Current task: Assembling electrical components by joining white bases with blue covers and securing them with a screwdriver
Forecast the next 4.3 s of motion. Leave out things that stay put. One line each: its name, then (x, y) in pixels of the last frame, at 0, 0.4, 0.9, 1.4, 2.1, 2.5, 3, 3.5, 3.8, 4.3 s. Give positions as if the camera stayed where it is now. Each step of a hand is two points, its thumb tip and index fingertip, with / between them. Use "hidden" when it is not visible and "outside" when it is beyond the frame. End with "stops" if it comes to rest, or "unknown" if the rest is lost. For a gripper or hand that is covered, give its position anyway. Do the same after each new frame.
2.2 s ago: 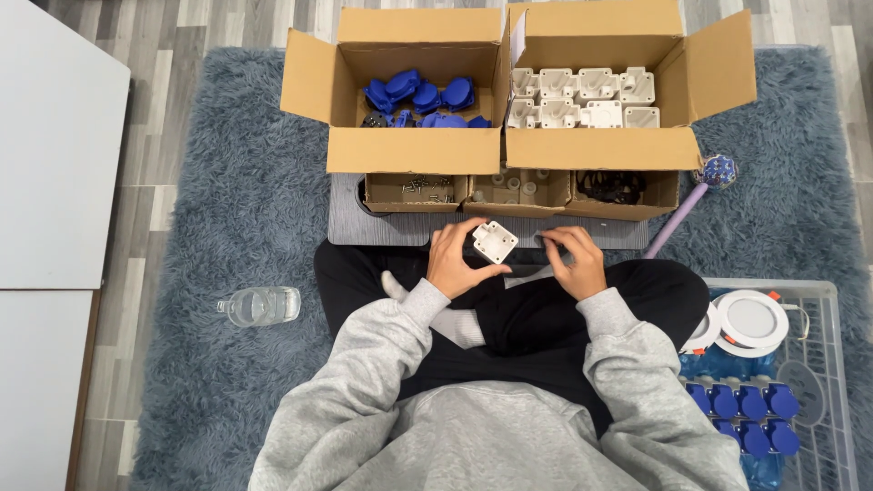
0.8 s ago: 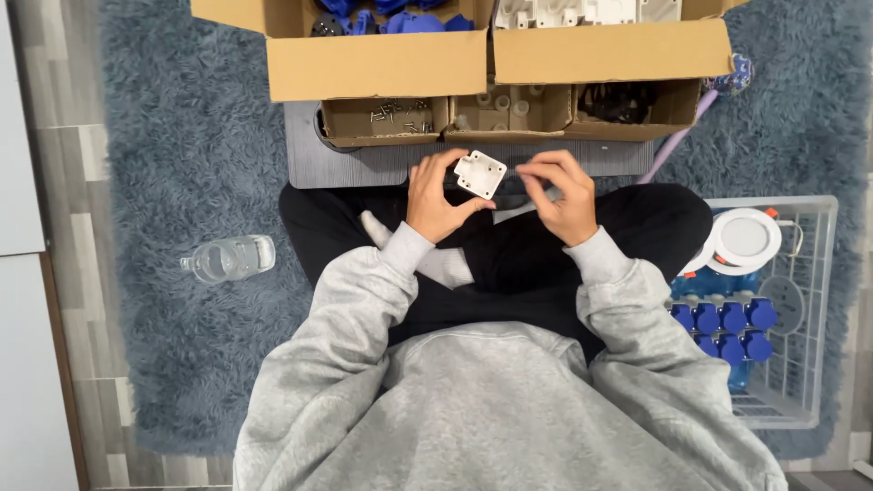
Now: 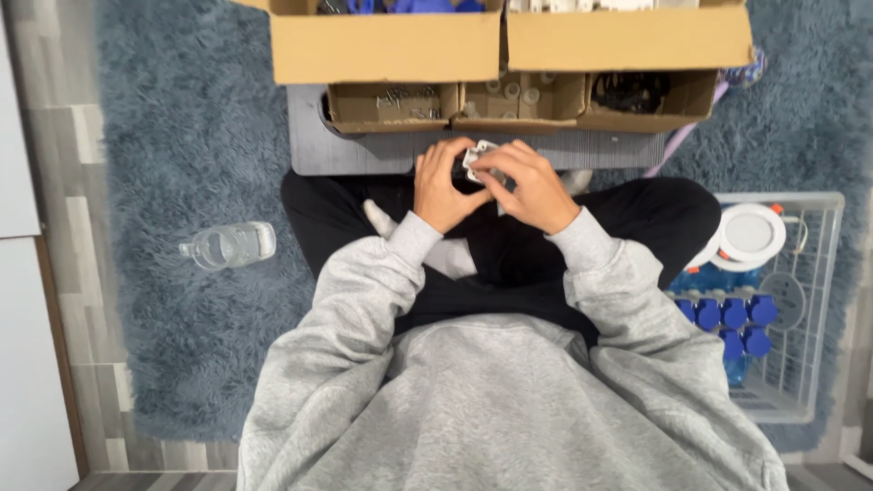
white square plastic socket base: (480, 161) (479, 169) (477, 171) (475, 173) (475, 171) (476, 171) (477, 173) (476, 173) (478, 176) (477, 183)

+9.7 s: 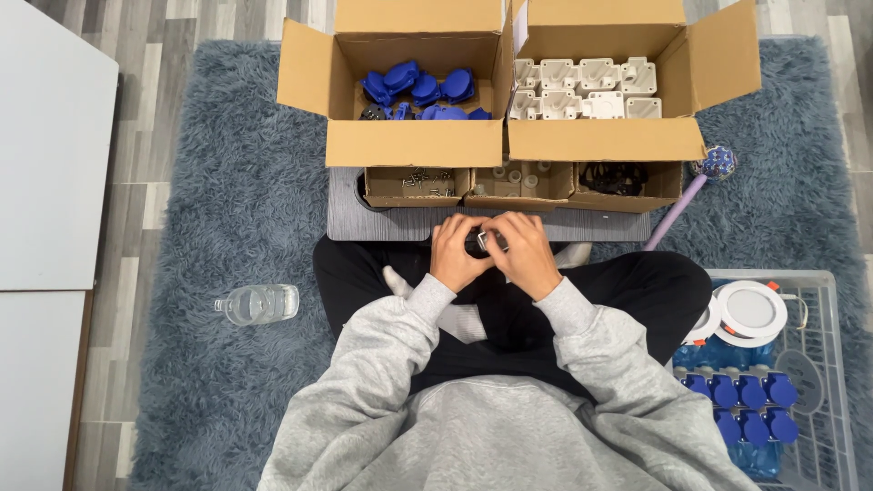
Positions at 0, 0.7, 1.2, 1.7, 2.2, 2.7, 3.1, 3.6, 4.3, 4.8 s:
white square plastic socket base: (488, 240) (487, 239) (488, 240) (489, 238) (495, 235) (500, 235) (502, 228) (498, 235) (494, 237) (504, 238)
right hand: (490, 234)/(485, 230) (491, 232)/(486, 229) (491, 235)/(485, 231) (491, 235)/(485, 231) (502, 238)/(493, 234) (512, 228)/(508, 220) (504, 219)/(500, 212) (500, 226)/(494, 222) (524, 223)/(520, 218) (527, 230)/(521, 222)

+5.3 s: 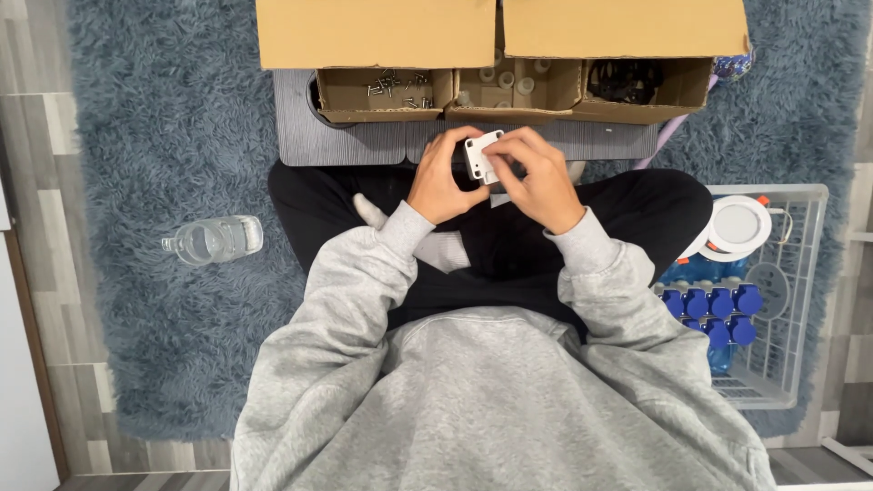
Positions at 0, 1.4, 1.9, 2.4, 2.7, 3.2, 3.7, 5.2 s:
right hand: (493, 157)/(487, 154) (475, 173)/(470, 171) (474, 176)/(469, 176) (475, 174)/(470, 175) (475, 172)/(469, 174) (499, 166)/(494, 164) (506, 147)/(501, 144) (500, 153)/(492, 150)

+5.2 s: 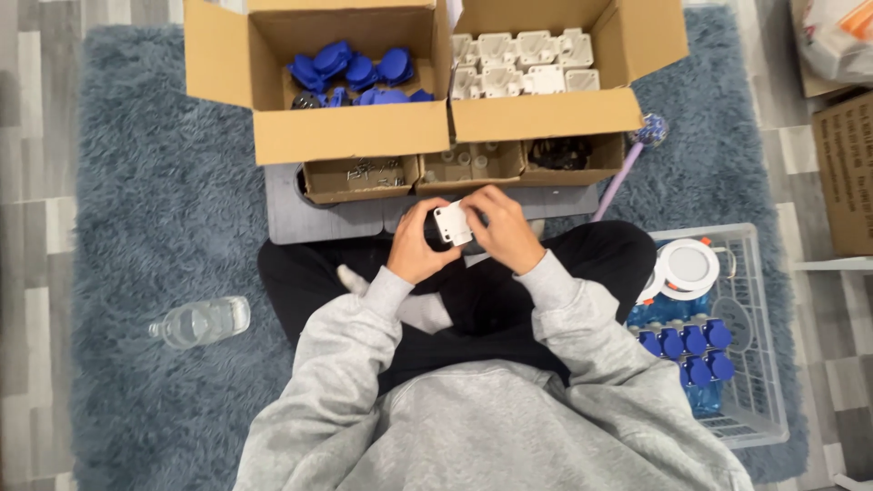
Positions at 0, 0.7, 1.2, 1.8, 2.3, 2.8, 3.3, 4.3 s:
white square plastic socket base: (453, 224) (451, 224) (450, 225) (451, 224) (424, 235) (426, 262) (453, 263) (441, 264)
left hand: (458, 250)/(446, 205) (458, 252)/(444, 205) (457, 252)/(443, 206) (457, 251)/(443, 206) (426, 246)/(420, 197) (421, 275)/(420, 239) (453, 290)/(449, 267) (437, 277)/(432, 235)
right hand: (470, 211)/(462, 208) (468, 211)/(462, 210) (465, 212)/(460, 211) (465, 213)/(459, 211) (473, 224)/(468, 220) (479, 220)/(472, 216) (461, 264)/(451, 233) (454, 275)/(448, 239)

